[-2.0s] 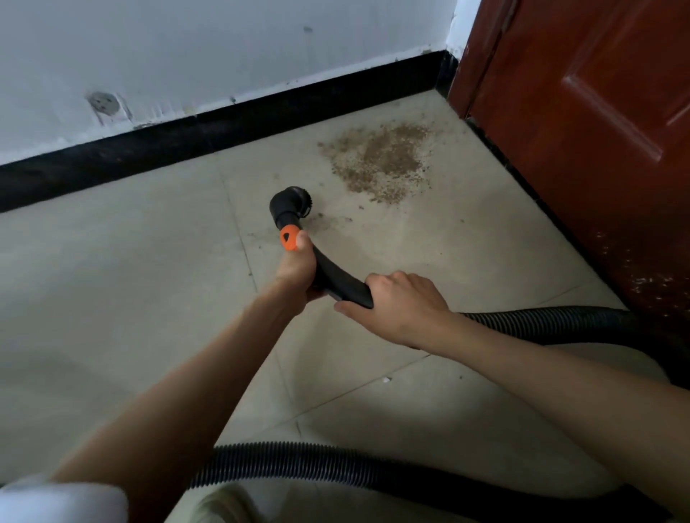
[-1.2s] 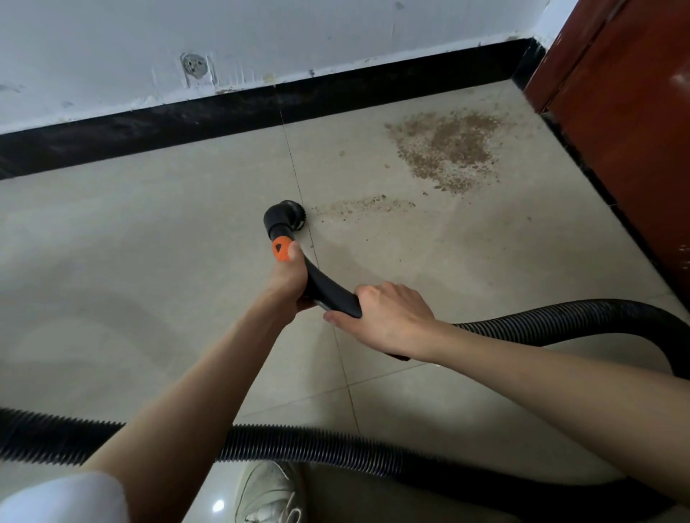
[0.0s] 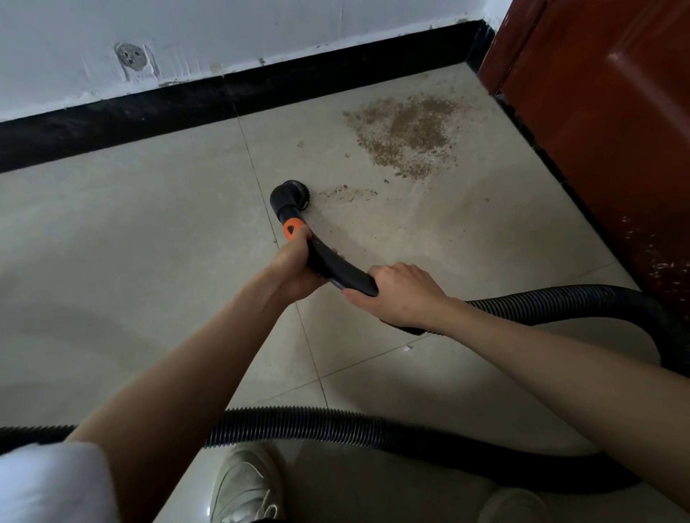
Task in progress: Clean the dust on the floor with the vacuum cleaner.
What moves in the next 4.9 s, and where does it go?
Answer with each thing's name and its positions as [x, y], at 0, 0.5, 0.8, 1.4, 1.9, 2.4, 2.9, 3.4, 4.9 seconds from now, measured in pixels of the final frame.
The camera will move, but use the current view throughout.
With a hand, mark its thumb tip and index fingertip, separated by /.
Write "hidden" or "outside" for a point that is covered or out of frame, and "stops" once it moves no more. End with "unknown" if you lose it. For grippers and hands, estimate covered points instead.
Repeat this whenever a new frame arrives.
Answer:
black and orange vacuum wand with hose: [327, 261] [303, 275] [316, 295] [369, 301] [318, 270] [365, 265] [399, 260] [416, 268] [411, 297]
left hand: [315, 228]/[324, 248] [283, 232]/[293, 253] [296, 249]/[303, 270] [348, 254]/[358, 278] [298, 226]/[301, 243] [346, 223]/[348, 242] [381, 217]/[380, 237] [398, 225]/[396, 243] [376, 248]/[394, 271]
right hand: [341, 288]/[375, 293] [306, 297]/[346, 308] [322, 320]/[357, 327] [377, 330]/[412, 334] [323, 292]/[360, 299] [370, 287]/[403, 297] [406, 280]/[439, 294] [422, 289]/[458, 304] [413, 310]/[443, 314]

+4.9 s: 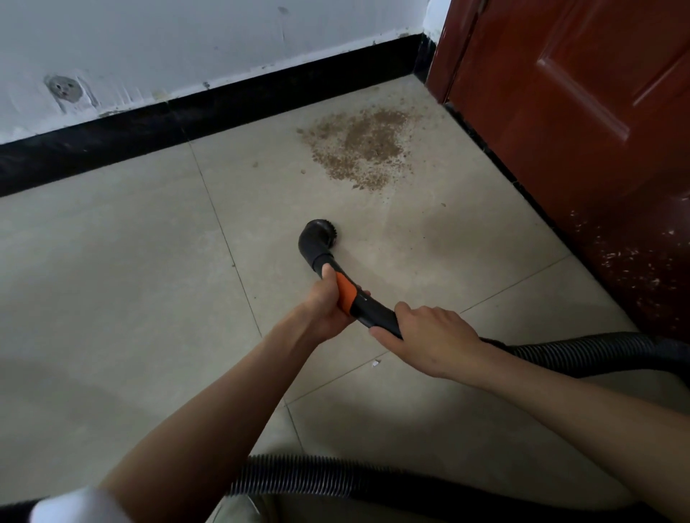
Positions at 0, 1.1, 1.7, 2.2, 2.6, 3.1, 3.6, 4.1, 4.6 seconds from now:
black and orange vacuum wand with hose: [370, 311] [325, 340] [362, 354] [323, 360] [321, 369] [300, 319] outside hidden hidden
left hand: [332, 264]/[353, 285] [267, 307]/[280, 319] [304, 321]/[319, 341] [260, 339]/[278, 349] [259, 352]/[283, 368] [245, 295]/[271, 308] outside unknown
right hand: [370, 325]/[402, 325] [322, 352]/[355, 355] [363, 366]/[395, 370] [324, 366]/[359, 374] [321, 374]/[362, 379] [299, 326]/[345, 333] outside unknown

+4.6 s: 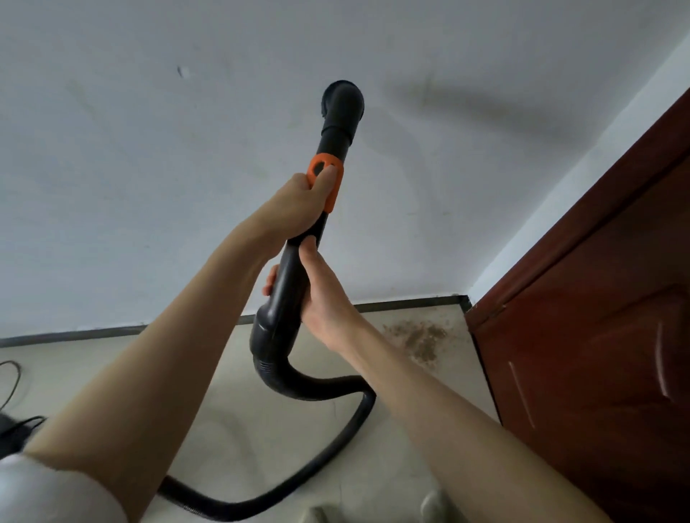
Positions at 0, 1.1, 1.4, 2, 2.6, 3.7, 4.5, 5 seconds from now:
black and orange vacuum wand with hose: [308, 232] [448, 218] [465, 228] [360, 318] [355, 350] [371, 362] [375, 374] [385, 360]
left hand: [334, 166]/[330, 201] [443, 326]/[438, 308] [429, 330]/[413, 328] [327, 393]/[322, 415] [340, 387]/[335, 383] [342, 365]/[344, 365] [371, 360]/[378, 368] [382, 346]/[387, 355]
right hand: [298, 236]/[276, 258] [456, 221]/[438, 241] [466, 217]/[436, 243] [357, 303]/[341, 321] [352, 340]/[349, 350] [366, 369]/[370, 369] [370, 383]/[376, 386] [380, 367]/[384, 371]

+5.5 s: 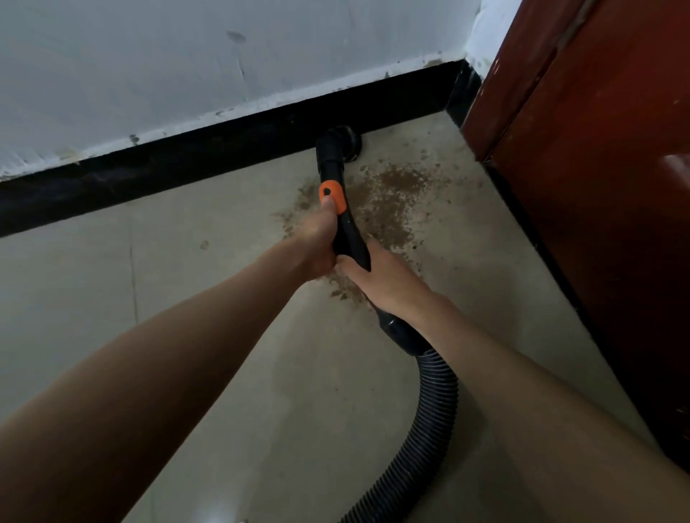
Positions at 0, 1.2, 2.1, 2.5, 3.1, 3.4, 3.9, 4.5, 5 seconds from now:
black and orange vacuum wand with hose: [348, 234] [467, 213] [503, 300] [521, 355] [502, 341] [500, 301] [480, 243] [471, 221] [519, 287]
left hand: [333, 196]/[351, 221] [462, 169]/[466, 203] [514, 250]/[495, 278] [536, 303]/[513, 328] [514, 303]/[497, 322] [520, 271]/[503, 286] [503, 221]/[487, 229] [490, 193]/[473, 211] [538, 254]/[518, 272]
right hand: [336, 252]/[347, 259] [451, 222]/[455, 247] [489, 313]/[484, 339] [507, 371]/[502, 399] [492, 351]/[470, 372] [496, 303]/[455, 313] [480, 243]/[452, 275] [469, 218]/[441, 250] [519, 283]/[487, 318]

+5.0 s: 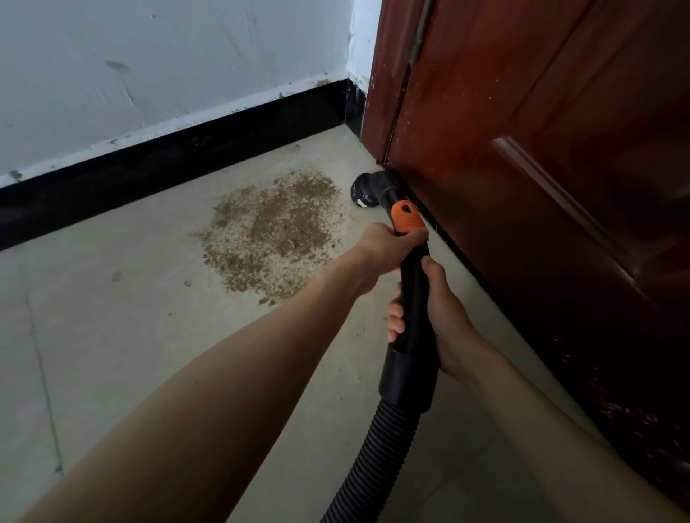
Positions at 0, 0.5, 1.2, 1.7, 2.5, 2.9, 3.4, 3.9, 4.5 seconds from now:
black and orange vacuum wand with hose: [414, 262] [444, 331] [413, 339] [378, 270] [375, 241] [366, 248] [337, 235] [390, 272] [361, 269]
left hand: [424, 231]/[413, 251] [456, 295]/[444, 313] [426, 299]/[412, 318] [392, 236]/[380, 255] [382, 206]/[370, 228] [373, 211]/[364, 236] [344, 198]/[335, 219] [397, 235]/[381, 258] [368, 229]/[360, 252]
right hand: [412, 259]/[392, 294] [443, 327]/[420, 372] [412, 339]/[388, 381] [379, 267]/[356, 301] [375, 234]/[359, 273] [364, 240]/[348, 280] [334, 224]/[318, 261] [389, 260]/[372, 303] [360, 261]/[335, 300]

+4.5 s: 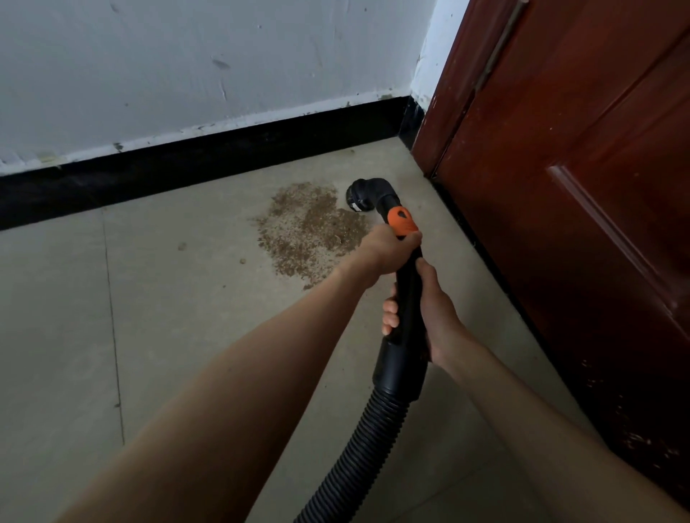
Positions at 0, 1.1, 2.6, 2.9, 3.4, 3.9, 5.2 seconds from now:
black and orange vacuum wand with hose: [408, 267] [422, 303] [497, 409] [445, 373] [407, 343] [376, 302] [299, 228]
left hand: [419, 232]/[407, 252] [432, 267]/[419, 285] [514, 376]/[487, 374] [458, 338]/[441, 341] [424, 312]/[402, 317] [390, 267]/[377, 285] [300, 200]/[306, 207]
right hand: [408, 259]/[382, 291] [424, 293]/[397, 335] [506, 393]/[473, 450] [457, 355]/[430, 416] [416, 328]/[373, 363] [386, 286]/[353, 332] [294, 207]/[284, 257]

